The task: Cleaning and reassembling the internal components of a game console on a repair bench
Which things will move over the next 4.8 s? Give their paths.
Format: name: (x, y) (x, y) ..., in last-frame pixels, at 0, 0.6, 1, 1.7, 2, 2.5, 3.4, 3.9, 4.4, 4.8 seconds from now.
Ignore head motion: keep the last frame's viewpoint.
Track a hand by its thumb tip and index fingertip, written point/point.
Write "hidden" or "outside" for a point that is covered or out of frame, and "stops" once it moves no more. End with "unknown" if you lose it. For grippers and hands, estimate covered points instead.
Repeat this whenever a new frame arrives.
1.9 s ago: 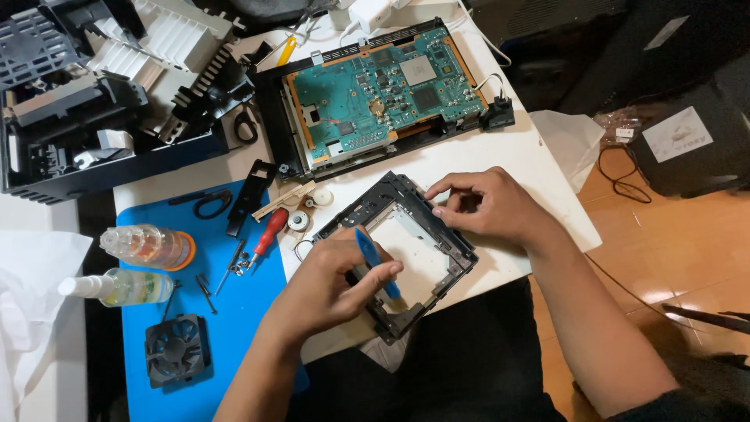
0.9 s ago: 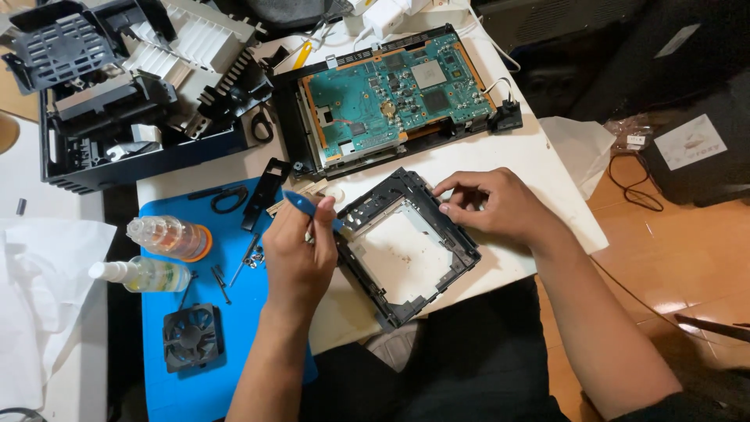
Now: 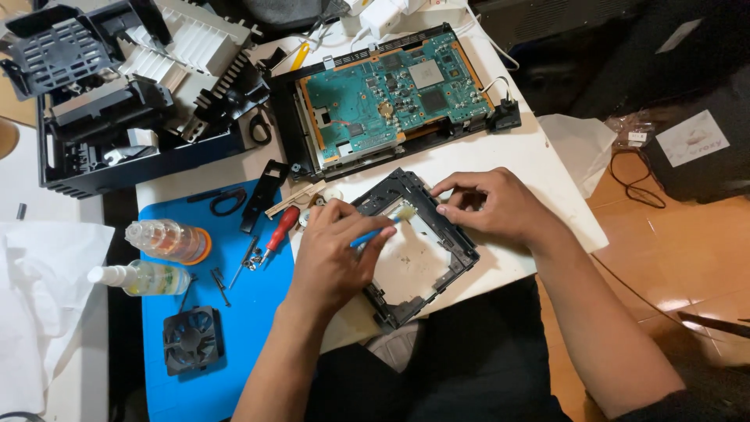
blue-handled cleaning brush: (381, 230) (382, 233) (374, 233) (381, 250) (331, 226) (323, 231) (331, 208) stops
left hand: (391, 229)/(393, 226) (392, 233)/(395, 229) (384, 228)/(387, 227) (398, 248)/(406, 241) (349, 213)/(351, 227) (341, 213)/(332, 242) (341, 211)/(348, 202) stops
right hand: (440, 214)/(433, 202) (441, 213)/(433, 201) (442, 211)/(434, 199) (441, 212)/(435, 199) (441, 212)/(433, 200) (442, 210)/(432, 199) (423, 216)/(417, 191) (415, 229)/(409, 175) (412, 227)/(408, 194) (413, 223)/(406, 191)

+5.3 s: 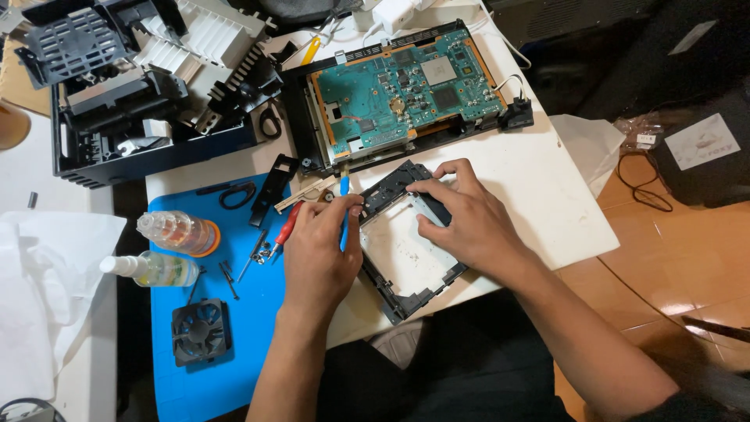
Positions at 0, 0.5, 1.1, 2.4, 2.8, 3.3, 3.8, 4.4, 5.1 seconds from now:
black plastic disc drive frame: (411, 241) (411, 240) (410, 240) (421, 212) (423, 209) (424, 216) (425, 224) stops
blue-handled cleaning brush: (345, 207) (350, 208) (336, 207) (282, 200) (321, 192) (306, 217) (367, 246) (375, 244) (378, 217)
left hand: (352, 212)/(361, 203) (354, 220)/(366, 207) (338, 217)/(352, 202) (276, 211)/(298, 188) (329, 210)/(339, 182) (308, 205)/(336, 206) (378, 235)/(383, 257) (381, 233)/(384, 246) (386, 222)/(393, 219)
right hand: (422, 220)/(414, 190) (422, 223)/(414, 190) (425, 224)/(416, 188) (457, 268)/(467, 247) (476, 170)/(468, 181) (473, 192)/(477, 165) (474, 197)/(475, 165) (472, 197)/(471, 167) (469, 202)/(470, 167)

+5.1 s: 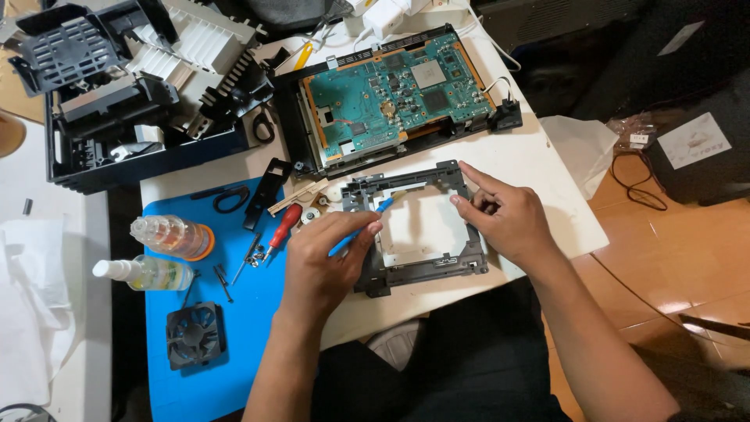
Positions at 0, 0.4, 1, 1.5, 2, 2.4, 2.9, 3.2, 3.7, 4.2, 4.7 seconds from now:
blue-handled cleaning brush: (369, 219) (366, 218) (377, 211) (388, 201) (414, 169) (426, 179) (427, 179) (419, 175) (424, 176) (415, 175) (399, 166)
left hand: (377, 223)/(383, 220) (362, 221)/(375, 213) (374, 222)/(381, 211) (394, 208)/(393, 195) (417, 169)/(427, 164) (428, 185)/(436, 180) (435, 180)/(439, 177) (416, 173)/(421, 173) (430, 182)/(435, 173) (418, 176)/(426, 174) (396, 163)/(406, 164)
right hand: (460, 203)/(460, 168) (457, 202)/(461, 187) (458, 206)/(464, 159) (457, 199)/(466, 165) (462, 203)/(463, 173) (459, 206)/(463, 177) (456, 206)/(463, 176) (457, 206)/(461, 175) (461, 203)/(464, 171) (467, 202)/(467, 171) (476, 193)/(465, 164)

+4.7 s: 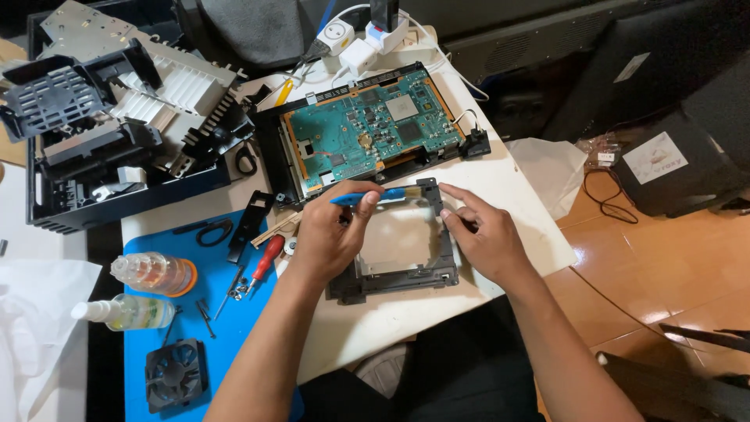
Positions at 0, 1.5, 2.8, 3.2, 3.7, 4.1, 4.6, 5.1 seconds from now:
black plastic disc drive frame: (391, 240) (391, 240) (390, 240) (384, 241) (390, 245) (402, 222) (396, 228) (393, 229)
blue-handled cleaning brush: (375, 196) (393, 216) (318, 199) (323, 195) (267, 175) (308, 180) (314, 186) (316, 186)
left hand: (372, 193)/(382, 193) (399, 213)/(405, 213) (331, 179)/(335, 222) (334, 188)/(333, 217) (287, 158)/(304, 187) (321, 176)/(337, 200) (346, 181)/(352, 198) (345, 194)/(348, 191)
right hand: (451, 217)/(439, 190) (448, 215)/(436, 200) (439, 222)/(442, 199) (385, 291)/(384, 260) (402, 310)/(400, 256) (466, 193)/(422, 211) (421, 226)/(423, 220) (422, 226)/(424, 215)

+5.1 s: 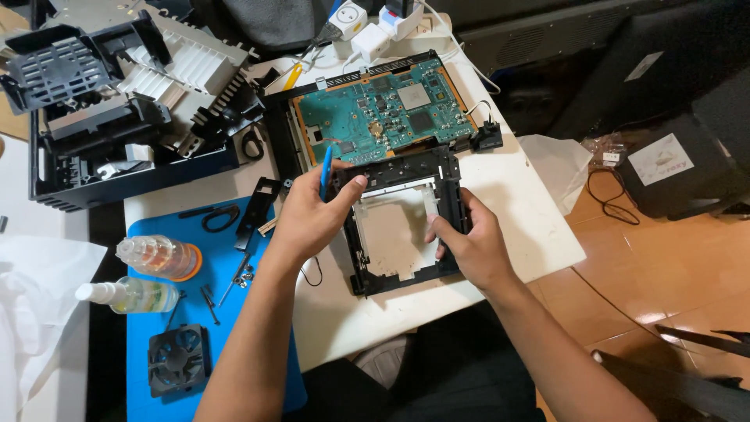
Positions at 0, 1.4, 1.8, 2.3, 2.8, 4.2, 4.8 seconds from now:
black plastic disc drive frame: (402, 220) (407, 219) (408, 219) (403, 218) (397, 215) (426, 210) (433, 205)
blue-handled cleaning brush: (326, 173) (330, 174) (329, 172) (327, 172) (321, 171) (397, 241) (384, 244)
left hand: (355, 183)/(358, 180) (370, 182)/(360, 160) (369, 184)/(361, 161) (358, 177)/(360, 160) (351, 168)/(353, 151) (427, 228)/(397, 248) (412, 226)/(383, 254)
right hand: (431, 218)/(433, 207) (441, 216)/(445, 192) (446, 212)/(445, 194) (442, 214)/(440, 195) (435, 224)/(442, 185) (486, 220)/(471, 175) (497, 234)/(483, 177)

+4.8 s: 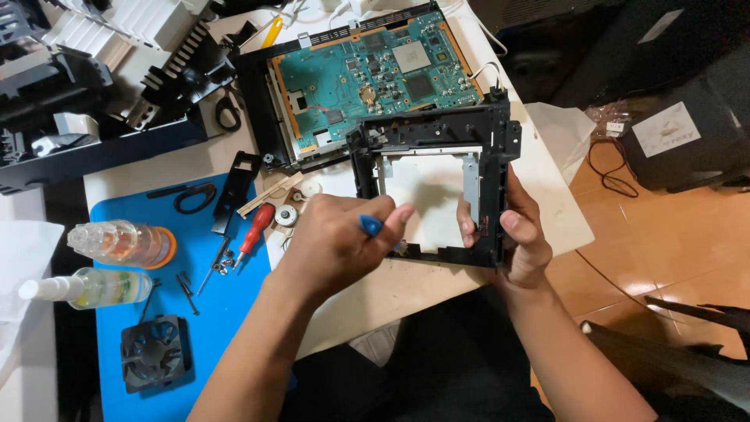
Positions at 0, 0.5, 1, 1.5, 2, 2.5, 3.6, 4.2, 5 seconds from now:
blue-handled cleaning brush: (377, 231) (395, 242) (390, 236) (363, 223) (400, 250) (380, 236) (375, 231) (365, 233) (367, 222)
left hand: (409, 210)/(376, 241) (428, 224)/(392, 248) (428, 225)/(389, 248) (387, 200)/(369, 236) (437, 238)/(399, 254) (416, 218)/(382, 249) (405, 208)/(376, 246) (400, 211)/(370, 236) (391, 194)/(369, 234)
right hand: (503, 217)/(490, 152) (503, 215)/(483, 151) (504, 211)/(484, 151) (505, 206)/(486, 148) (504, 204)/(487, 149) (504, 202)/(482, 150) (504, 201)/(487, 148) (502, 192)/(490, 140) (505, 186)/(491, 139)

